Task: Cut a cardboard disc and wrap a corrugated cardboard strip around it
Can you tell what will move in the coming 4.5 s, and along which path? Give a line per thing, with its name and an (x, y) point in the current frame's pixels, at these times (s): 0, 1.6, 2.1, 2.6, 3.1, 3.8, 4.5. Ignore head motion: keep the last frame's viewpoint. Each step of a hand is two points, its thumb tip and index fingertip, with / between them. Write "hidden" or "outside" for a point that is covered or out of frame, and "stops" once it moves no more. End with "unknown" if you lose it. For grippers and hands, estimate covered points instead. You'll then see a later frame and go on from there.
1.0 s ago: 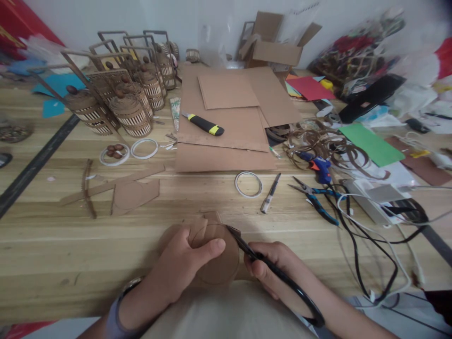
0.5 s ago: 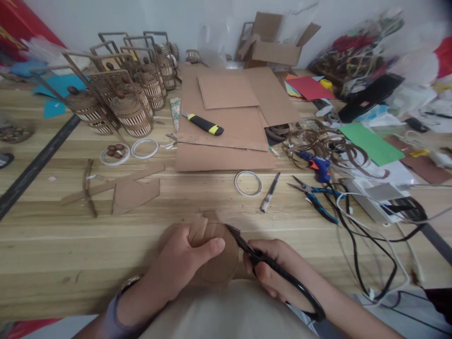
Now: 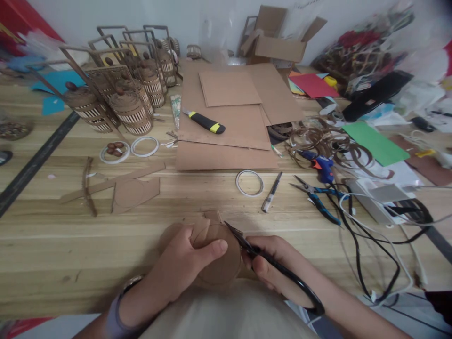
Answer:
brown cardboard disc: (220, 256) (219, 264) (218, 266) (217, 253) (217, 256) (217, 256) (218, 264)
large black scissors: (261, 255) (266, 262) (266, 264) (263, 261) (261, 262) (261, 261) (264, 265)
left hand: (223, 238)/(210, 231) (223, 248)/(212, 236) (226, 250)/(215, 238) (225, 237)/(220, 229) (226, 235)/(224, 232) (228, 238)/(225, 234) (229, 241)/(225, 235)
right hand: (254, 261)/(256, 272) (254, 271)/(265, 278) (254, 274)/(266, 284) (247, 270)/(262, 278) (243, 272)/(251, 272) (251, 270)/(255, 275) (251, 275)/(259, 279)

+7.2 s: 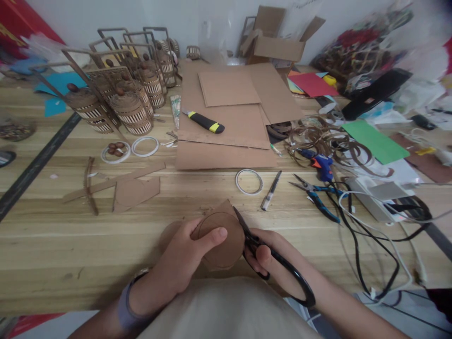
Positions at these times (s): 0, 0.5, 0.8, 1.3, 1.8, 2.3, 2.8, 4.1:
brown cardboard disc: (220, 241) (221, 244) (221, 246) (221, 245) (221, 247) (222, 247) (216, 252) (217, 256)
large black scissors: (259, 248) (260, 252) (261, 254) (260, 253) (262, 255) (263, 257) (260, 259) (260, 262)
left hand: (228, 227)/(224, 225) (229, 230)/(225, 226) (229, 232)/(223, 226) (228, 233)/(220, 226) (227, 233)/(219, 226) (227, 235)/(222, 228) (231, 236)/(230, 232) (232, 239)/(229, 239)
right hand: (260, 251)/(254, 265) (262, 248)/(258, 270) (263, 253)/(259, 273) (261, 252)/(262, 273) (260, 254)/(263, 271) (262, 259)/(263, 273) (253, 272)/(251, 274) (259, 277)/(242, 276)

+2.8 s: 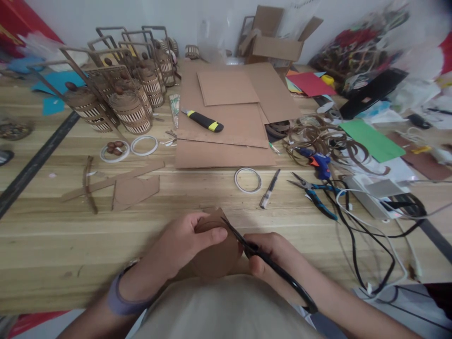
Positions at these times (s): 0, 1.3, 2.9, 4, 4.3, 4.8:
left hand: (230, 233)/(229, 229) (232, 235)/(228, 236) (232, 234)/(229, 233) (228, 231)/(227, 234) (228, 232)/(226, 238) (228, 234)/(224, 240)
right hand: (252, 267)/(250, 270) (258, 271)/(241, 272) (254, 262)/(254, 274) (258, 266)/(255, 278) (258, 268)/(254, 279) (254, 269)/(259, 281)

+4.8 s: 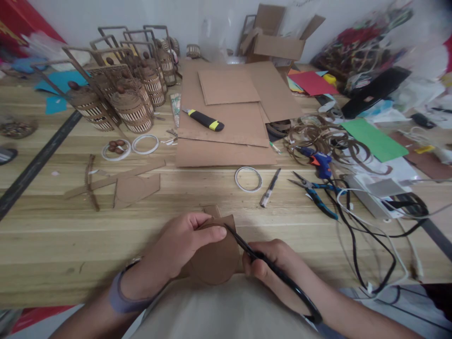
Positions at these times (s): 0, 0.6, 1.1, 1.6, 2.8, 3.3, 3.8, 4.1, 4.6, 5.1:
brown cardboard disc: (215, 254) (215, 256) (215, 260) (220, 236) (220, 245) (220, 246) stops
large black scissors: (261, 259) (263, 259) (264, 262) (264, 249) (263, 253) (264, 254) (264, 255) (264, 253) stops
left hand: (228, 231)/(223, 237) (231, 234)/(224, 244) (231, 239)/(221, 249) (233, 220)/(231, 219) (231, 223)/(229, 225) (232, 227)/(229, 228) (228, 226)/(227, 226) (231, 226)/(229, 226) (231, 223)/(228, 226) (231, 226)/(230, 230)
right hand: (253, 265)/(258, 278) (259, 268)/(255, 281) (254, 275)/(258, 284) (254, 248)/(257, 265) (258, 260)/(253, 271) (258, 257)/(258, 274) (254, 258)/(257, 276) (253, 257)/(258, 274) (245, 260)/(253, 271) (255, 259)/(246, 267)

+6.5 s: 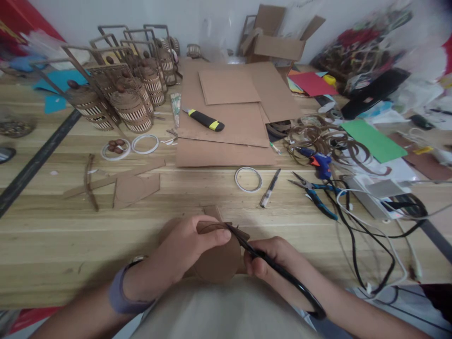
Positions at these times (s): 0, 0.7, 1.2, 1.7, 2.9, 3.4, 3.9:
brown cardboard disc: hidden (216, 241) (218, 244) (218, 245) (217, 251) stops
right hand: (250, 263)/(258, 277) (249, 260)/(250, 268) (243, 263)/(246, 269) (256, 261)/(250, 269) (261, 271)/(249, 277) (255, 264)/(253, 281) (253, 262)/(257, 277)

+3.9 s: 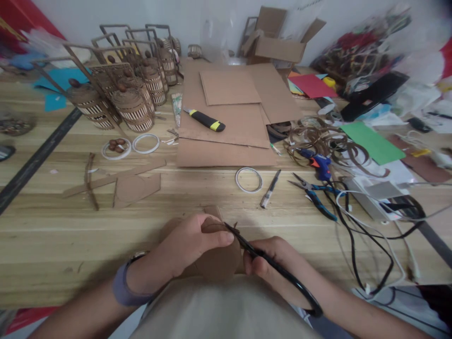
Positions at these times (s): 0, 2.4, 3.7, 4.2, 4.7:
brown cardboard disc: (218, 251) (204, 221) (210, 230) (218, 243) (219, 244)
large black scissors: (262, 256) (263, 247) (266, 249) (256, 246) (256, 247)
left hand: (235, 234)/(227, 231) (216, 208)/(219, 208) (225, 217)/(222, 213) (232, 230)/(229, 224) (231, 232)/(228, 224)
right hand: (255, 262)/(258, 277) (262, 252)/(236, 253) (259, 258)/(244, 260) (257, 251)/(248, 262) (257, 251)/(246, 265)

